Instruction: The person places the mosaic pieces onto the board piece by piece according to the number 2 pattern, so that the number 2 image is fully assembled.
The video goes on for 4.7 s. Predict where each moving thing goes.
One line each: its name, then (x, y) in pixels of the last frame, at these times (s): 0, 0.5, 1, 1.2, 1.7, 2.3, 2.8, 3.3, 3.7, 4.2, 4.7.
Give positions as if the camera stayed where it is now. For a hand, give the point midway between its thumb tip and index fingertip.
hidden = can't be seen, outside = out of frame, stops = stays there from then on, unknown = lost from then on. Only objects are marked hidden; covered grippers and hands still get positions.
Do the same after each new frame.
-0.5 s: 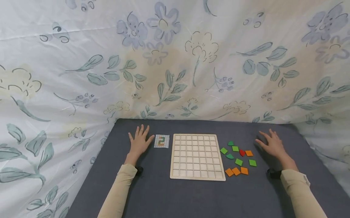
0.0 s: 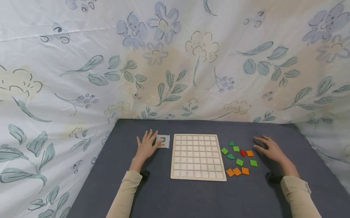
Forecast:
orange square tile: (250, 153) (250, 153) (250, 153) (250, 153) (250, 153) (248, 149) (240, 146) (229, 144) (220, 144) (212, 144) (207, 144)
left hand: (160, 136) (166, 143) (170, 149) (170, 152) (171, 155) (173, 158) stops
right hand: (257, 142) (254, 147) (253, 154) (253, 155) (254, 154) (252, 151) (244, 147) (233, 145) (224, 145) (216, 145) (209, 145)

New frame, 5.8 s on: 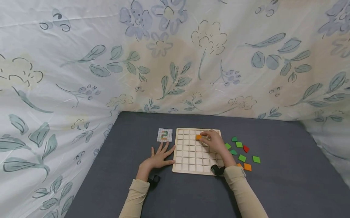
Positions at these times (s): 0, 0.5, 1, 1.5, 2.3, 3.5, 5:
right hand: (201, 137) (199, 137) (195, 137) (195, 137) (195, 138) (206, 138) (226, 143)

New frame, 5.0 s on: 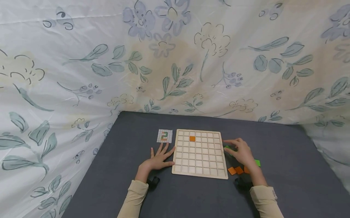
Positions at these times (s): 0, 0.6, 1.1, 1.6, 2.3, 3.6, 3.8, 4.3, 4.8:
light green square tile: (227, 147) (227, 147) (227, 148) (227, 148) (226, 147) (217, 144) (214, 143) (209, 142) (202, 140)
right hand: (226, 146) (229, 149) (230, 150) (231, 150) (230, 148) (220, 144) (217, 143) (210, 143) (205, 141)

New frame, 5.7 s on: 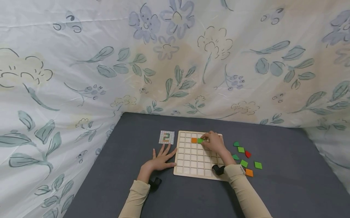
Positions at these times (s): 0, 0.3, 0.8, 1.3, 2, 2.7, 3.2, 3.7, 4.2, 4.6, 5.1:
right hand: (202, 141) (202, 141) (203, 141) (208, 141) (218, 141) (227, 141) (234, 141) (238, 143) stops

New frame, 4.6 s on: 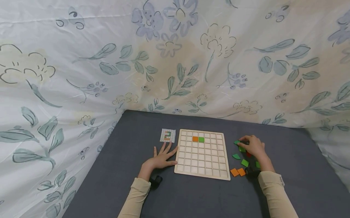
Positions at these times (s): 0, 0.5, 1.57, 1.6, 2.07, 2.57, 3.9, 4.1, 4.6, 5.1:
dark green quarter-circle tile: (237, 142) (236, 141) (228, 138) (227, 138) (221, 137) (215, 139) (211, 140) stops
right hand: (241, 143) (240, 143) (233, 141) (232, 141) (225, 140) (218, 141) (215, 142) (214, 142) (213, 142) (211, 141)

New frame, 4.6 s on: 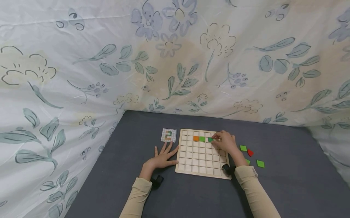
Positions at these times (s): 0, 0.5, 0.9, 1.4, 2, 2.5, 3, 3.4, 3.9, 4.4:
right hand: (213, 141) (212, 141) (212, 141) (211, 141) (217, 141) (225, 142) (232, 144) (237, 145) (243, 147) (248, 149)

